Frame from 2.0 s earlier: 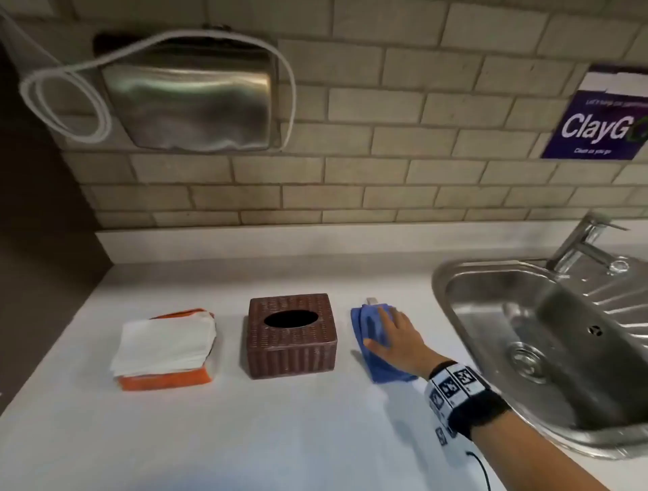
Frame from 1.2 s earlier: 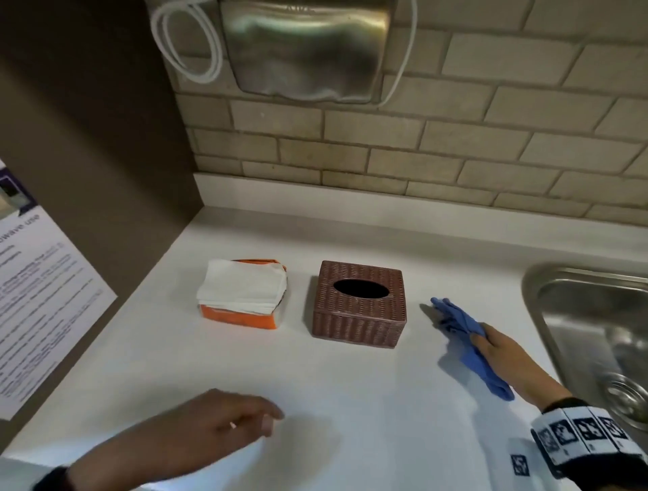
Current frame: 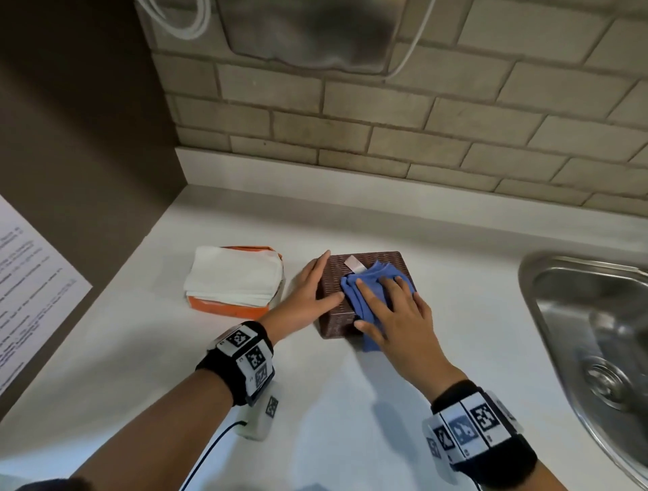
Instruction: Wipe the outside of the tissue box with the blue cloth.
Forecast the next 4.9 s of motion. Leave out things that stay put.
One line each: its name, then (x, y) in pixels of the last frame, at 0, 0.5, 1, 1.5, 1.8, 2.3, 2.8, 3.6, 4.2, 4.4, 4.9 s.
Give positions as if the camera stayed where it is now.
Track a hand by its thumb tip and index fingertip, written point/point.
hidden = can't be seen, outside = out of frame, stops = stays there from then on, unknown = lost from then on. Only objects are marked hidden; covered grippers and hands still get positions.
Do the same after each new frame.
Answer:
blue cloth: (373, 292) (375, 298) (371, 293) (402, 300) (414, 267) (362, 266) (356, 263) (364, 273) (365, 299) (361, 300) (366, 297)
right hand: (357, 320)/(361, 286) (375, 321)/(366, 289) (362, 330)/(361, 291) (393, 314)/(391, 281) (428, 235)/(418, 243) (353, 285)/(352, 257) (349, 281)/(345, 254) (363, 285)/(355, 259) (374, 322)/(358, 294) (379, 321)/(354, 293) (379, 315)/(361, 291)

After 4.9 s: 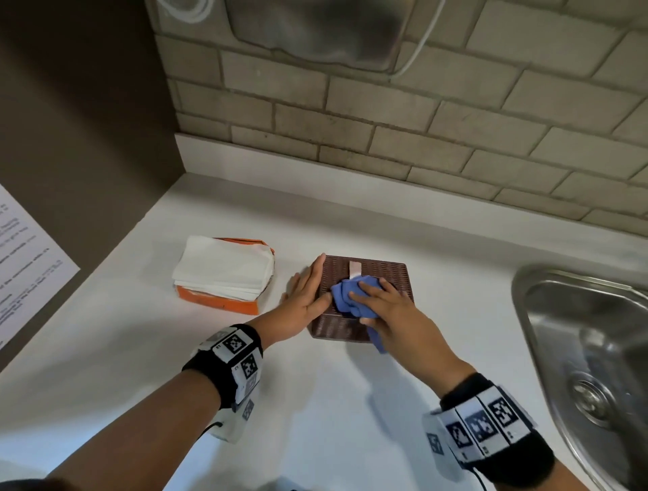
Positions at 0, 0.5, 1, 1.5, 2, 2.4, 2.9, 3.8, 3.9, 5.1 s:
blue cloth: (356, 298) (391, 271) (376, 280) (382, 273) (387, 276) (393, 301) (374, 304) (373, 293) (371, 289) (386, 276)
left hand: (334, 292)/(326, 255) (332, 290)/(327, 255) (329, 291)/(331, 258) (331, 291)/(336, 262) stops
right hand: (368, 316)/(351, 291) (405, 265)/(401, 245) (389, 273)/(385, 256) (377, 289)/(378, 262) (374, 291)/(377, 269) (394, 344)/(380, 303) (382, 338)/(364, 300) (377, 315)/(361, 288) (371, 307)/(357, 280) (383, 290)/(372, 262)

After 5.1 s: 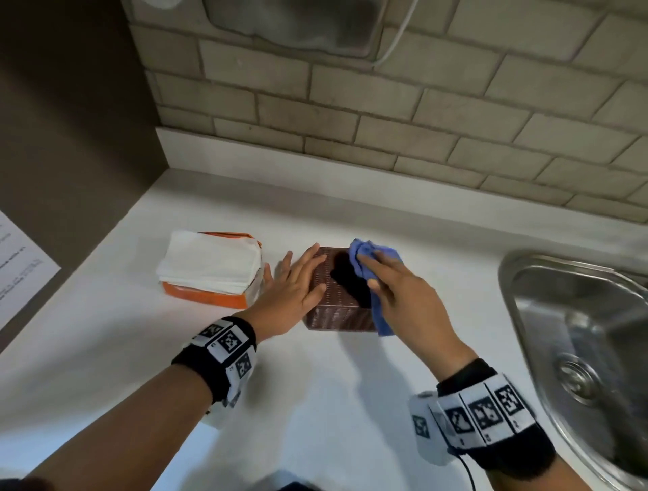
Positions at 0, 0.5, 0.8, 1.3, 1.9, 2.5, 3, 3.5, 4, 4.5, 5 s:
blue cloth: (373, 265) (350, 294) (383, 270) (373, 276) (368, 268) (390, 256) (382, 259) (363, 261) (413, 278) (391, 258) (386, 244)
brown woven tissue box: (351, 289) (360, 286) (354, 292) (349, 285) (353, 278) (348, 273) (354, 275) (357, 269) (356, 280) (353, 288) (350, 284)
left hand: (326, 284)/(324, 254) (340, 321)/(329, 260) (338, 314)/(326, 258) (330, 277)/(321, 262) (331, 270)/(324, 257) (333, 269)/(327, 256) (332, 267)/(327, 253) (335, 268)/(328, 254) (344, 295)/(342, 259) (368, 265)/(369, 247) (361, 257)/(367, 237)
right hand: (369, 279)/(358, 251) (347, 313)/(342, 279) (382, 269)/(377, 254) (360, 299)/(369, 257) (337, 301)/(362, 254) (373, 266)/(396, 238) (343, 275)/(373, 243) (335, 286)/(359, 251) (416, 251)/(399, 247) (375, 270)/(392, 224) (373, 250)/(377, 214)

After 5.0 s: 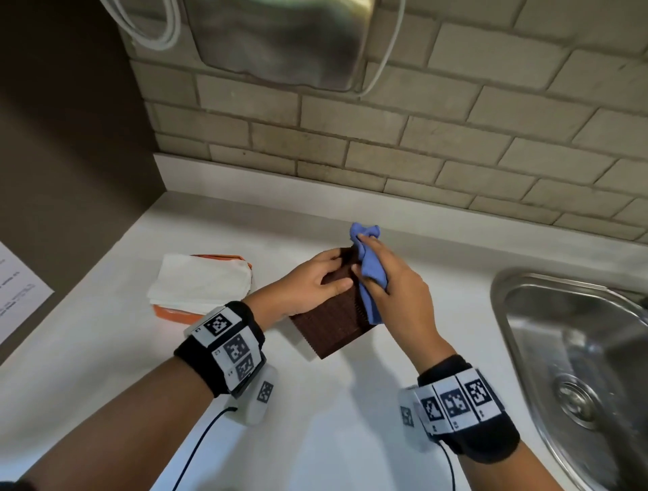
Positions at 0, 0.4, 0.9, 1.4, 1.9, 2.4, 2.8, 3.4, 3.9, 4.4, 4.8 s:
blue cloth: (371, 267) (363, 259) (393, 281) (362, 267) (394, 277) (384, 298) (355, 296) (353, 301) (363, 295) (338, 298) (320, 310)
brown woven tissue box: (337, 307) (338, 303) (345, 300) (338, 297) (345, 298) (344, 321) (345, 326) (345, 330) (345, 322) (339, 320) (345, 319)
flat dark brown tissue box base: hidden hidden hidden hidden hidden hidden hidden (357, 350) (374, 356) (427, 366) (427, 366)
left hand: (348, 280)/(354, 260) (345, 271)/(349, 251) (327, 294)/(342, 269) (310, 291)/(325, 276) (328, 269)/(347, 285) (330, 304)/(347, 297) (317, 302)/(328, 302) (313, 313)/(328, 302) (319, 312)/(325, 309) (306, 316)/(319, 301) (307, 319)/(316, 300)
right hand: (358, 273)/(361, 237) (362, 260)/(356, 232) (378, 263)/(375, 252) (341, 277)/(349, 240) (384, 246)/(376, 259) (371, 297)/(367, 273) (343, 291)/(346, 264) (345, 302)/(348, 269) (356, 292)/(363, 264) (325, 305)/(326, 271) (307, 319)/(307, 280)

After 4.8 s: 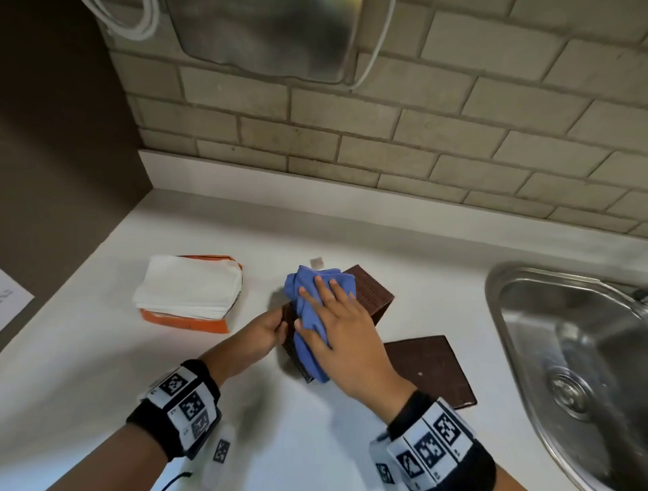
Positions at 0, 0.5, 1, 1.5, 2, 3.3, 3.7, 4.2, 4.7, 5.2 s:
blue cloth: (313, 312) (405, 306) (388, 293) (361, 291) (351, 286) (409, 296) (356, 314) (357, 311) (384, 322) (359, 315)
brown woven tissue box: (339, 319) (341, 325) (338, 330) (333, 319) (324, 316) (327, 325) (309, 338) (311, 342) (322, 334) (318, 338)
left hand: (300, 320)/(309, 300) (301, 326)/(319, 313) (345, 308)/(354, 303) (324, 315)/(334, 288) (304, 318)/(318, 301) (304, 312)/(318, 308) (281, 332)/(300, 320) (277, 348)/(295, 335) (279, 282)/(303, 294) (325, 318)/(337, 297)
right hand: (299, 321)/(300, 281) (393, 275)/(382, 287) (382, 284)/(379, 283) (352, 293)/(360, 257) (345, 284)/(348, 250) (427, 272)/(399, 285) (344, 314)/(351, 280) (347, 310)/(354, 278) (386, 298)/(373, 297) (345, 323)/(358, 278)

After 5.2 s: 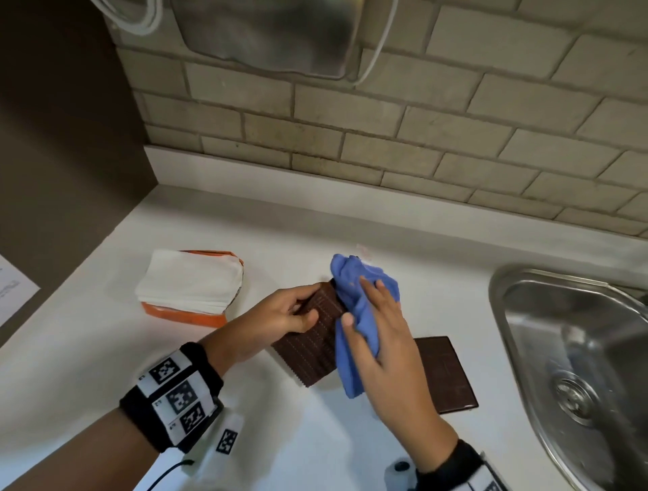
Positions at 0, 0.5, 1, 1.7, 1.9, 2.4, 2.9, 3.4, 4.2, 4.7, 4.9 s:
blue cloth: (356, 312) (371, 304) (398, 297) (409, 301) (385, 291) (373, 324) (408, 348) (370, 297) (427, 292) (421, 288) (414, 296)
brown woven tissue box: (316, 334) (326, 309) (326, 308) (340, 324) (325, 320) (314, 309) (338, 303) (316, 293) (321, 305) stops
left hand: (323, 315)/(336, 294) (326, 328)/(330, 280) (335, 343)/(349, 292) (317, 363)/(364, 334) (336, 349)/(351, 298) (339, 335)/(345, 284) (296, 273)/(263, 248) (296, 272)/(293, 263) (285, 282)/(290, 273) (288, 279)/(299, 277) (284, 280)/(296, 287)
right hand: (342, 320)/(356, 275) (361, 300)/(383, 260) (400, 281)/(383, 283) (407, 259)/(390, 274) (394, 278)/(373, 285) (356, 305)/(355, 285) (397, 305)/(372, 296) (339, 328)/(349, 277) (448, 263)/(429, 268) (387, 301)/(403, 291) (398, 275)/(401, 261)

